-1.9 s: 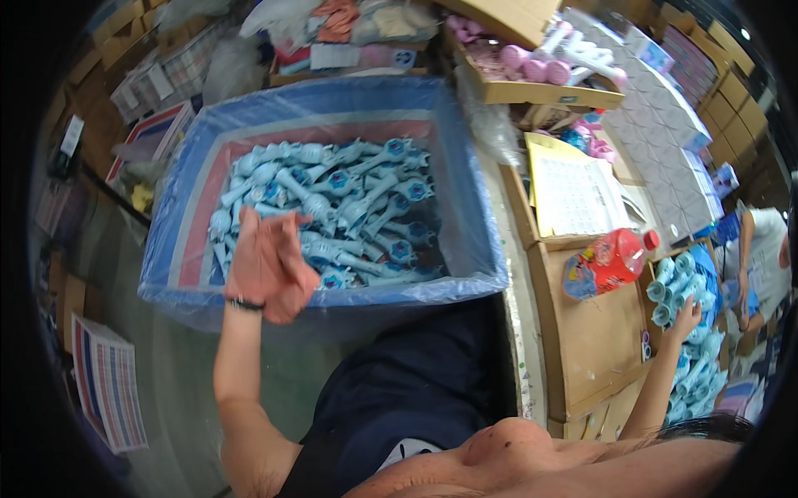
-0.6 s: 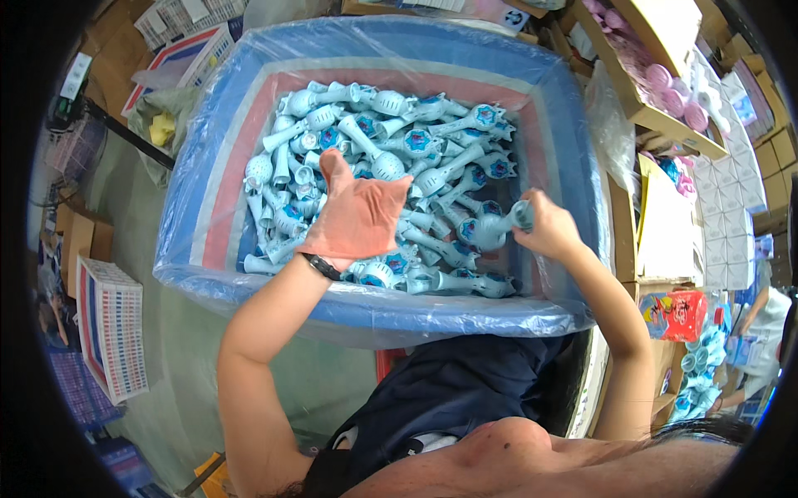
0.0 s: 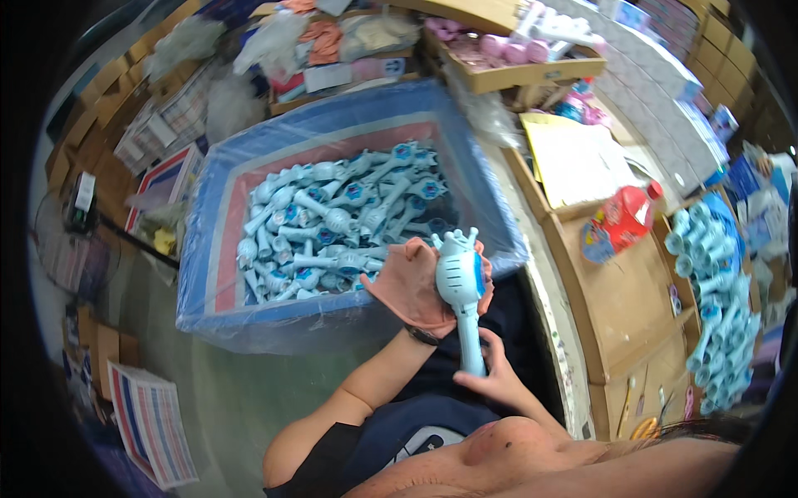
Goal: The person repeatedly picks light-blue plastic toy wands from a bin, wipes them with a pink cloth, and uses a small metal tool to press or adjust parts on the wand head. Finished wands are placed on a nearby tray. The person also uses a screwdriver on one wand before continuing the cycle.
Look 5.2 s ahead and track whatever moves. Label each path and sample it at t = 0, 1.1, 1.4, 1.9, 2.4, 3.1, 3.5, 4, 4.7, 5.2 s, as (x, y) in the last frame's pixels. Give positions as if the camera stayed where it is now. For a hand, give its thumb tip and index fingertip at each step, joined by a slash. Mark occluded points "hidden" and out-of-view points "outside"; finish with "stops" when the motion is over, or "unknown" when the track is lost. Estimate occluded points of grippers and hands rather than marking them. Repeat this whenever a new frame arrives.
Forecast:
pink cloth: (411, 286) (430, 303) (439, 299) (435, 311) (455, 301) (458, 305) (446, 297) (444, 362) (431, 310) (453, 342)
light-blue toy wand: (463, 293) (486, 294) (482, 314) (480, 311) (486, 349) (486, 357) (480, 352) (492, 382) (473, 335) (479, 312)
left hand: (412, 242)/(477, 247) (452, 252)/(487, 263) (463, 259)/(503, 267) (446, 266)/(482, 266) (488, 290)/(498, 296) (481, 286)/(492, 285) (467, 271)/(483, 282) (449, 361)/(456, 351) (450, 258)/(493, 279) (470, 308)/(503, 302)
right hand: (457, 369)/(466, 337) (467, 348)/(488, 343) (452, 375)/(457, 371) (471, 370)/(486, 357) (487, 402)/(504, 390) (484, 384)/(481, 396) (474, 388)/(482, 385) (484, 363)/(494, 354) (484, 377)/(501, 364) (487, 374)/(464, 379)

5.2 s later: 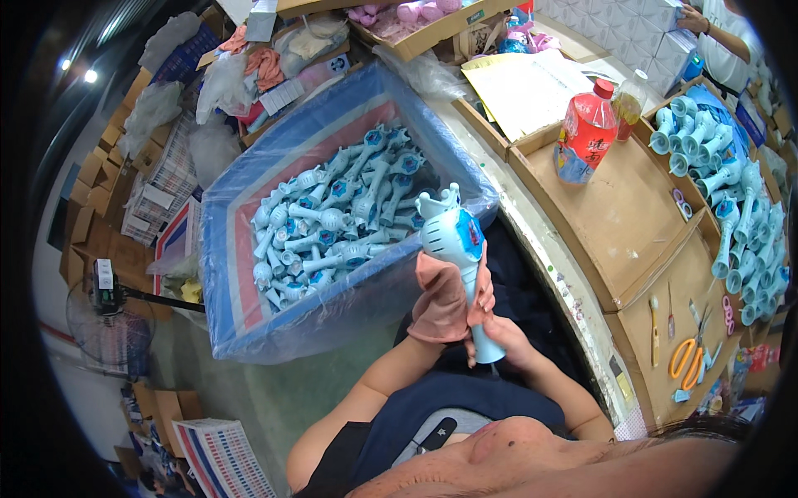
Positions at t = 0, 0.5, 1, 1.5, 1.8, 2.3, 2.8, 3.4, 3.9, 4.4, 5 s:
pink cloth: (443, 299) (464, 317) (468, 321) (475, 329) (463, 316) (471, 318) (473, 314) (476, 314) (432, 310) (329, 281) (310, 230)
light-blue toy wand: (461, 264) (522, 277) (516, 281) (543, 268) (541, 252) (530, 265) (536, 267) (719, 220) (730, 170) hidden hidden
left hand: (445, 262)/(487, 249) (531, 296)/(533, 276) (515, 303)/(521, 321) (506, 299)/(522, 341) (519, 313)/(512, 312) (508, 307)/(520, 322) (511, 305)/(525, 319) (504, 295)/(516, 318) (455, 288)/(463, 298) (310, 237)/(343, 257) (298, 197)/(315, 198)
right hand: (486, 324)/(467, 334) (539, 261)/(548, 223) (558, 218)/(544, 207) (602, 212)/(569, 190) (550, 255)/(523, 247) (538, 274)/(506, 267) (538, 277)/(510, 270) (693, 263)/(682, 236) (729, 164)/(727, 177) (680, 196)/(684, 191) (407, 227)/(400, 226)

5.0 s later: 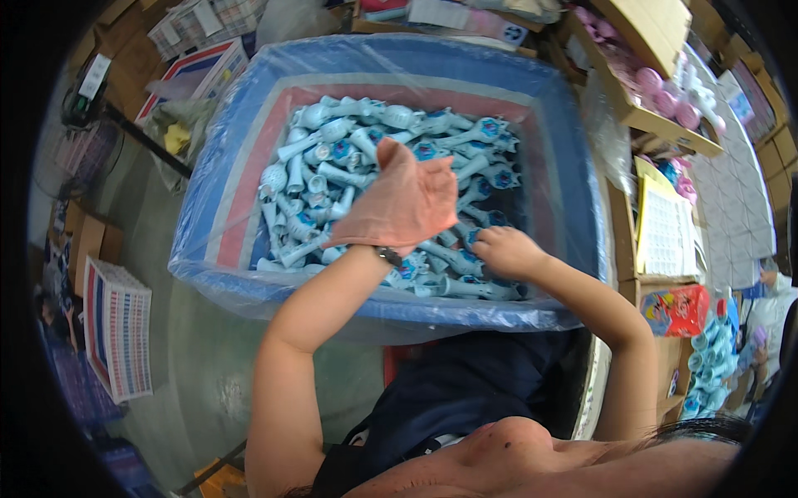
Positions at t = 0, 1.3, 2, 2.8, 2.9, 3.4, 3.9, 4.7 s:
pink cloth: (399, 202) (416, 200) (550, 371) (546, 433) (546, 430) (561, 383) (569, 389) (530, 370)
light-blue toy wand: (474, 235) (534, 268) (628, 408) (622, 388) (625, 389) (560, 382) (547, 398) (545, 366)
left hand: (412, 151)/(433, 170) (462, 193)/(469, 201) (592, 374)/(576, 398) (580, 430)/(567, 440) (584, 409)/(573, 435) (608, 356)/(601, 364) (598, 381)/(602, 379) (570, 314)/(590, 349)
right hand: (487, 257)/(479, 249) (572, 301)/(570, 267) (611, 392)/(615, 385) (623, 395)/(614, 373) (626, 397)/(620, 373) (516, 402)/(522, 397) (499, 411)/(506, 400) (507, 393)/(524, 380)

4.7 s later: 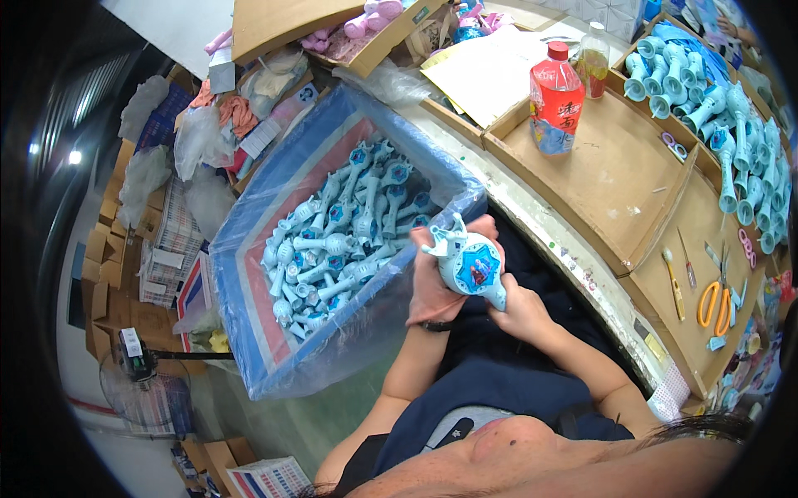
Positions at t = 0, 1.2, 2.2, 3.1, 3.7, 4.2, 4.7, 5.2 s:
pink cloth: (431, 284) (429, 267) (462, 309) (494, 278) (541, 298) (541, 308) stops
light-blue toy wand: (474, 268) (490, 291) (512, 291) (546, 297) (582, 296) stops
small metal blade tool: hidden hidden hidden (656, 334) (654, 329) (652, 325) (649, 275) (635, 286)
left hand: (413, 225)/(482, 224) (454, 240)/(464, 231) (491, 288)/(488, 267) (541, 284)/(547, 253) (580, 277)/(590, 274) (588, 289)/(581, 277) (590, 294)/(578, 282) (588, 295)/(577, 282)
right hand: (487, 311)/(495, 289) (510, 325)/(520, 309) (506, 287)/(514, 276) (513, 327)/(517, 303) (575, 342)/(599, 334) (636, 336)/(643, 331) (633, 300)/(640, 301) (626, 301)/(633, 303)

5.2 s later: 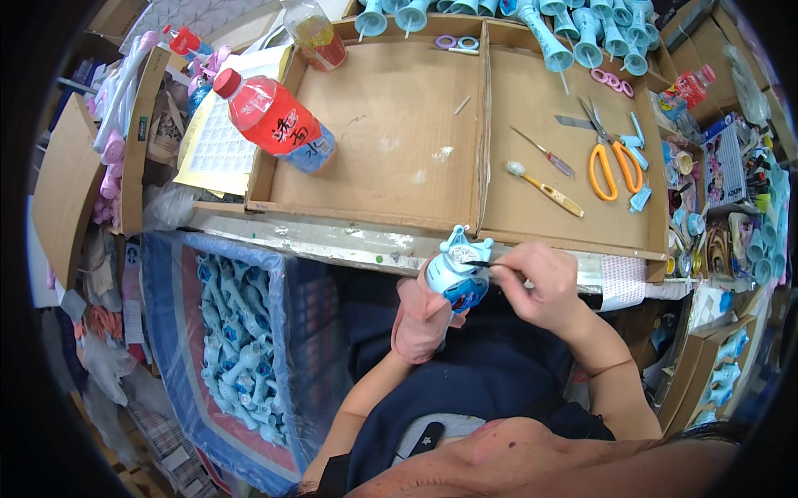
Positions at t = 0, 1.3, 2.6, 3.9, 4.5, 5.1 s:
small metal blade tool: (484, 264) (489, 262) (497, 243) (493, 247) (487, 259) (488, 261)
left hand: (453, 275)/(442, 257) (443, 277)/(436, 254) (465, 282)/(448, 258) (459, 280)/(449, 262) (466, 291)/(451, 258) (472, 293)/(450, 259)

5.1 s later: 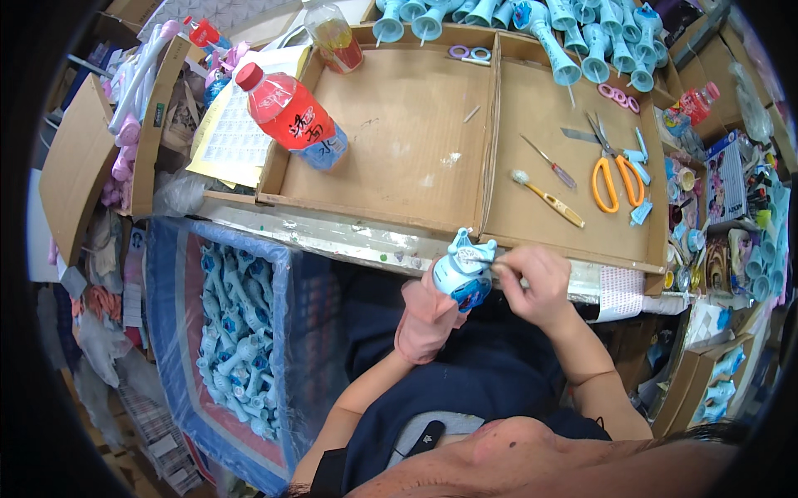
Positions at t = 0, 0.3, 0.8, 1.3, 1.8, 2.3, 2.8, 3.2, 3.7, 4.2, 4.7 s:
small metal blade tool: (489, 263) (490, 243) (482, 255) (475, 254) (495, 230) (487, 234) (482, 236) (481, 233) (479, 240) (494, 231) (486, 233)
left hand: (472, 297)/(452, 263) (463, 286)/(453, 263) (445, 279)/(439, 255) (428, 267)/(433, 253) (428, 267)/(431, 253) (424, 269)/(433, 258) (425, 271)/(440, 257) (427, 275)/(437, 257) (427, 270)/(439, 258) (472, 301)/(450, 261) (461, 302)/(450, 264)
right hand: (500, 259)/(506, 259) (498, 255)/(507, 254) (490, 257)/(497, 256) (484, 257)/(492, 256) (502, 240)/(510, 240) (495, 237)/(503, 234) (492, 240)/(499, 238) (489, 242)/(498, 237) (490, 238)/(498, 235) (507, 233)/(514, 229) (505, 232)/(510, 231)

